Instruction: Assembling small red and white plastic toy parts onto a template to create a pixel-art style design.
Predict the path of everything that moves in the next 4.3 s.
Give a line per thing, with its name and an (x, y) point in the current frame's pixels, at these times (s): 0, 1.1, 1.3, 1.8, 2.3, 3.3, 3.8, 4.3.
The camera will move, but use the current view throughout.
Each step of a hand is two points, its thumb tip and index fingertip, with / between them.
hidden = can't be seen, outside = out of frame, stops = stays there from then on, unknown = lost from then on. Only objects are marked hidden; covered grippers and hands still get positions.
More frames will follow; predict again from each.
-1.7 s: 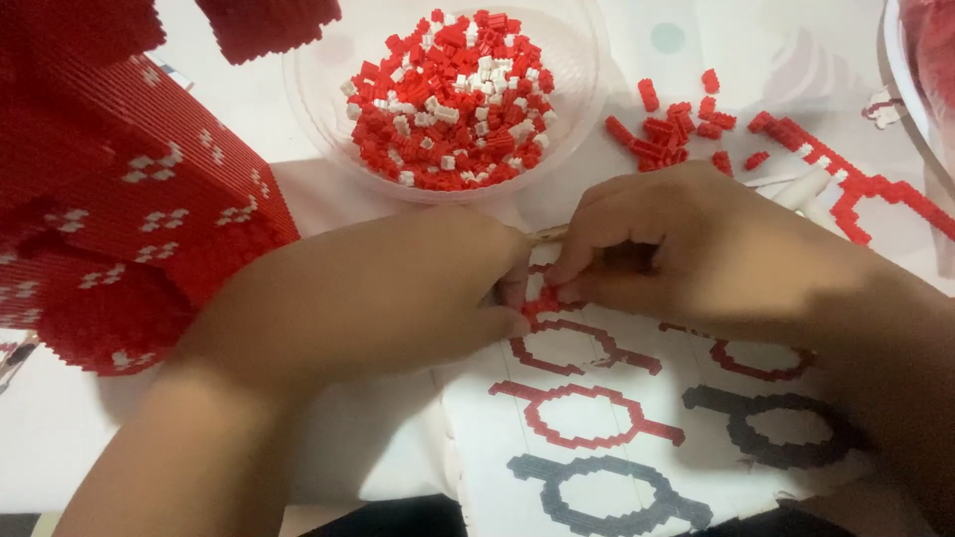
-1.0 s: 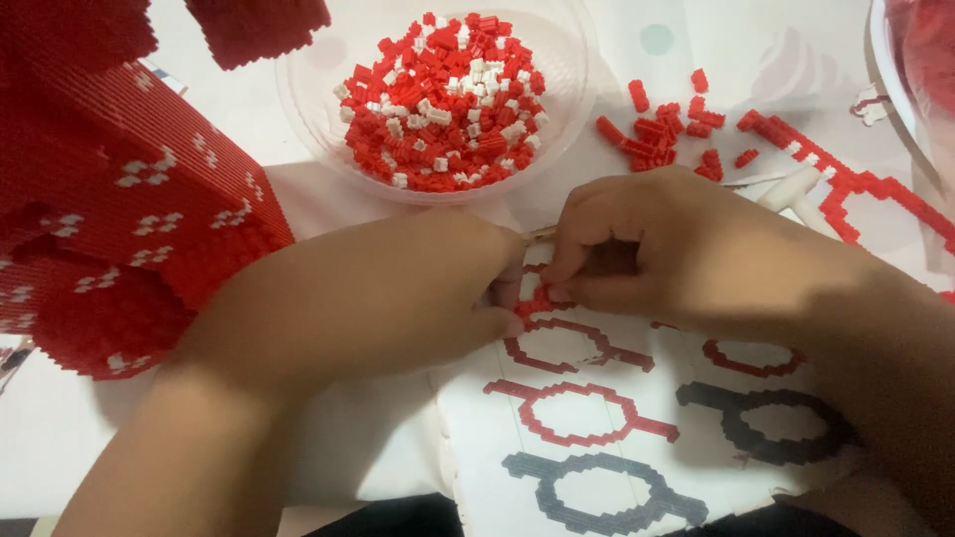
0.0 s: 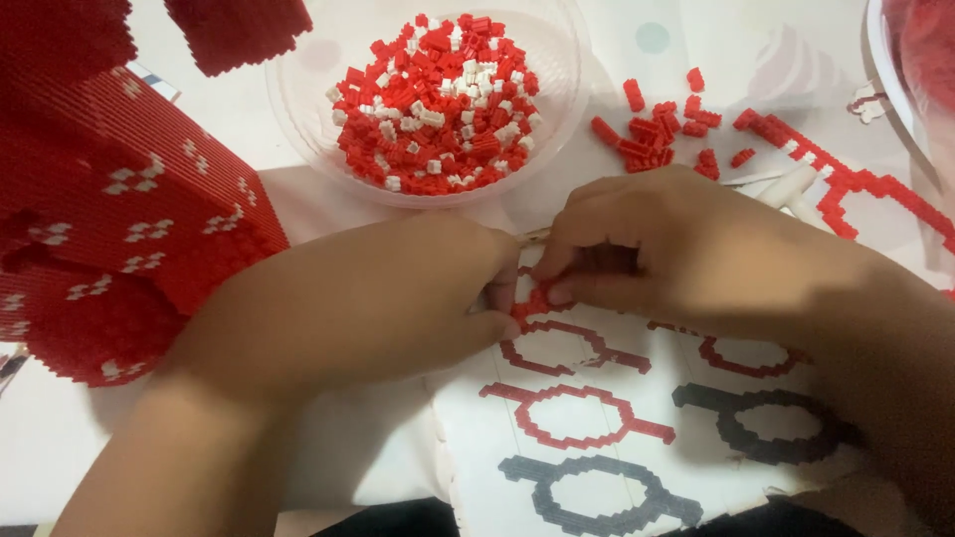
small red brick: (709, 118) (709, 118) (709, 118) (709, 118) (709, 118) (709, 118) (723, 108) (568, 291)
left hand: (482, 313)/(464, 343) (484, 326)/(465, 341) (480, 325)/(454, 337) (479, 322)/(451, 338) (505, 326)/(455, 342) (488, 337)/(464, 337) (471, 334)/(441, 346) (469, 334)/(439, 337)
right hand: (558, 298)/(549, 289) (569, 294)/(545, 297) (572, 291)/(546, 289) (567, 293)/(549, 290) (597, 239)/(587, 223) (741, 99)/(747, 95) (734, 122)/(735, 117) (588, 320)/(557, 276)

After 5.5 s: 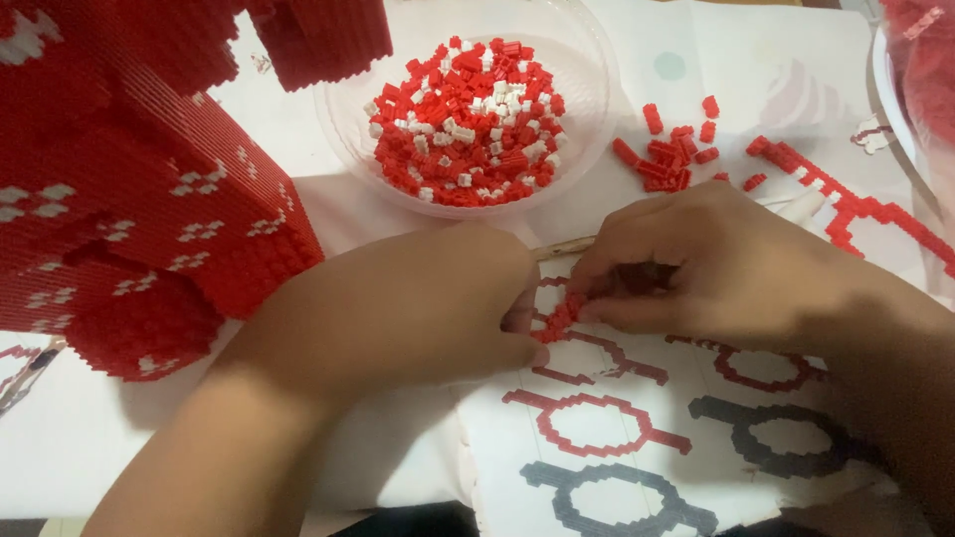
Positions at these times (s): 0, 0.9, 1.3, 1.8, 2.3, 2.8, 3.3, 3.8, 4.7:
curved strip of red mini bricks: (552, 327) (553, 328) (553, 327) (553, 327) (554, 326) (554, 326) (557, 325) (552, 325) (543, 287)
left hand: (513, 354)/(478, 361) (511, 355)/(474, 354) (506, 354)/(475, 364) (500, 352)/(473, 365) (507, 354)/(472, 361) (513, 356)/(478, 359) (511, 349)/(473, 344) (510, 346)/(474, 360) (519, 320)/(494, 316)
right hand: (596, 314)/(581, 307) (593, 317)/(580, 309) (593, 317)/(581, 308) (592, 319)/(582, 310) (591, 317)/(585, 310) (588, 317)/(587, 305) (583, 322)/(590, 323) (589, 312)/(578, 309) (586, 372)/(538, 363)

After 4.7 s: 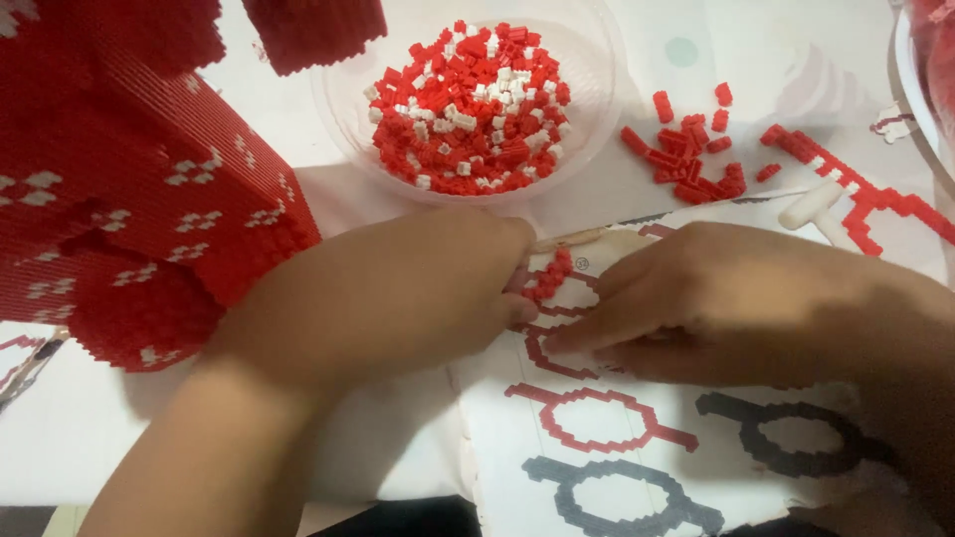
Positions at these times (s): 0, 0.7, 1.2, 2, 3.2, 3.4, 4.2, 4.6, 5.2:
curved strip of red mini bricks: (548, 280) (543, 293) (544, 293) (538, 301) (545, 291) (549, 290) (550, 296) (555, 290) (533, 306)
left hand: (522, 314)/(498, 309) (497, 315)/(488, 326) (499, 319)/(482, 325) (496, 318)/(490, 328) (493, 316)/(485, 326) (495, 316)/(484, 331) (532, 322)/(523, 316) (504, 313)/(502, 305) (518, 344)/(492, 312)
right hand: (591, 367)/(542, 357) (615, 331)/(554, 323) (633, 270)/(565, 267) (619, 283)/(559, 291) (623, 272)/(572, 274) (631, 253)/(579, 260) (595, 288)/(578, 276) (598, 286)/(582, 273) (795, 108)/(765, 105)

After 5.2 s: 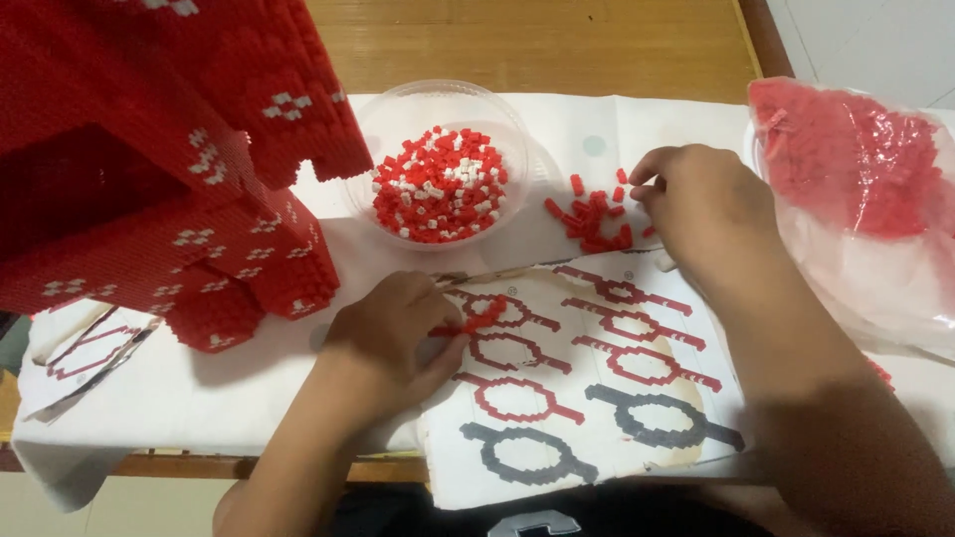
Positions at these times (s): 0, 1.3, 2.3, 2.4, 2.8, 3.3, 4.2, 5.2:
curved strip of red mini bricks: (477, 319) (451, 345) (468, 349) (468, 349) (469, 349) (470, 351) (466, 354) (460, 359)
small red brick: (618, 194) (510, 316) (485, 329) (486, 331) (486, 331) (486, 334) hidden hidden
left hand: (464, 343)/(451, 323) (437, 361)/(441, 348) (452, 378)/(451, 362) (450, 378)/(451, 362) (450, 383)/(450, 364) (452, 381)/(451, 367) (446, 380)/(454, 368) (451, 382)/(403, 389)
right hand: (656, 192)/(642, 188) (505, 318)/(510, 309) (493, 341)/(487, 329) (493, 344)/(489, 334) (497, 344)/(491, 334) (488, 344)/(500, 340) (495, 339)/(489, 336) (504, 340)/(488, 328)

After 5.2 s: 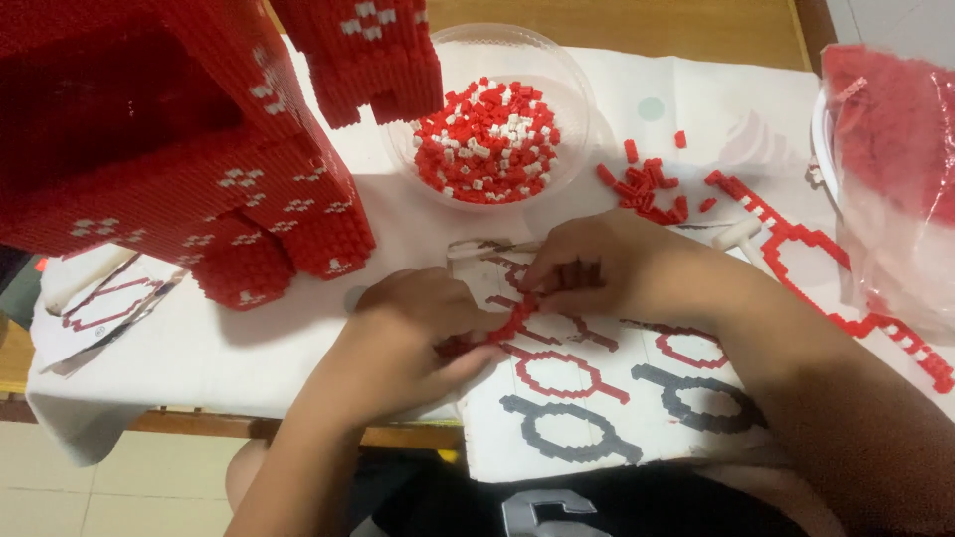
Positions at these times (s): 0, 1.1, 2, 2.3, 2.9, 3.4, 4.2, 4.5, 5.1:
curved strip of red mini bricks: (504, 328) (507, 318) (496, 294) (501, 297) (498, 298) (493, 299) (501, 297) stops
left hand: (496, 352)/(447, 356) (489, 337)/(510, 307) (475, 316)/(480, 289) (479, 317)/(481, 291) (476, 316)/(481, 290) (457, 325)/(466, 294) (462, 315)/(488, 305) stops
right hand: (549, 311)/(532, 297) (548, 305)/(531, 296) (550, 277)/(522, 269) (549, 282)/(527, 275) (549, 331)/(527, 333) stops

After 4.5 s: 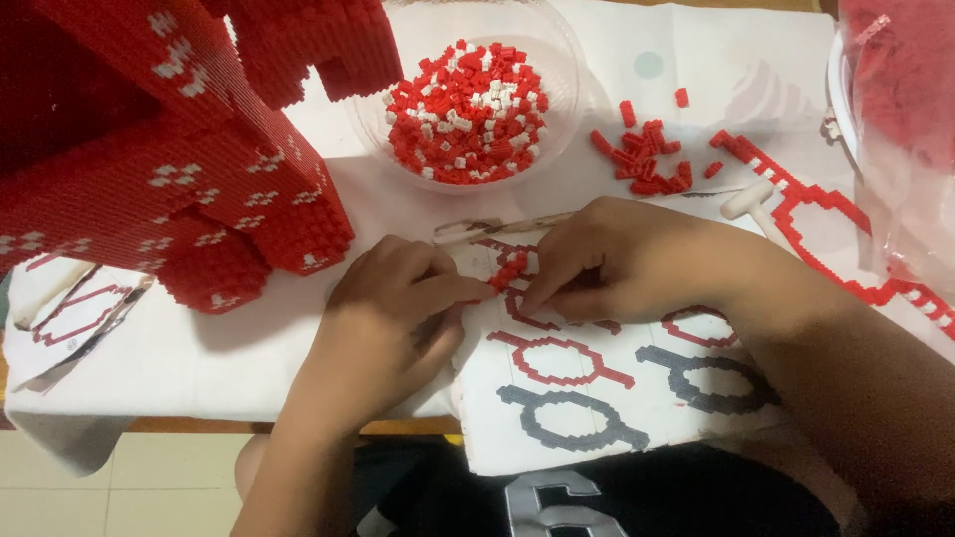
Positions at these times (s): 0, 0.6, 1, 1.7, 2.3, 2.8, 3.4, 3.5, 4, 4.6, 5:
left hand: (452, 306)/(485, 289) (449, 306)/(483, 291) (451, 307)/(481, 291) (453, 308)/(488, 282) (450, 307)/(485, 281) (450, 310)/(485, 282) (449, 310)/(486, 282) (449, 309)/(486, 280) (450, 314)/(487, 283) (468, 313)/(488, 283) (479, 319)/(482, 286)
right hand: (543, 315)/(520, 319) (544, 313)/(517, 317) (547, 312)/(517, 318) (543, 313)/(518, 317) (542, 309)/(512, 314) (542, 308)/(516, 315) (553, 296)/(512, 304) (552, 291)/(516, 299) (553, 259)/(521, 239) (546, 267)/(523, 263) (534, 277)/(516, 270)

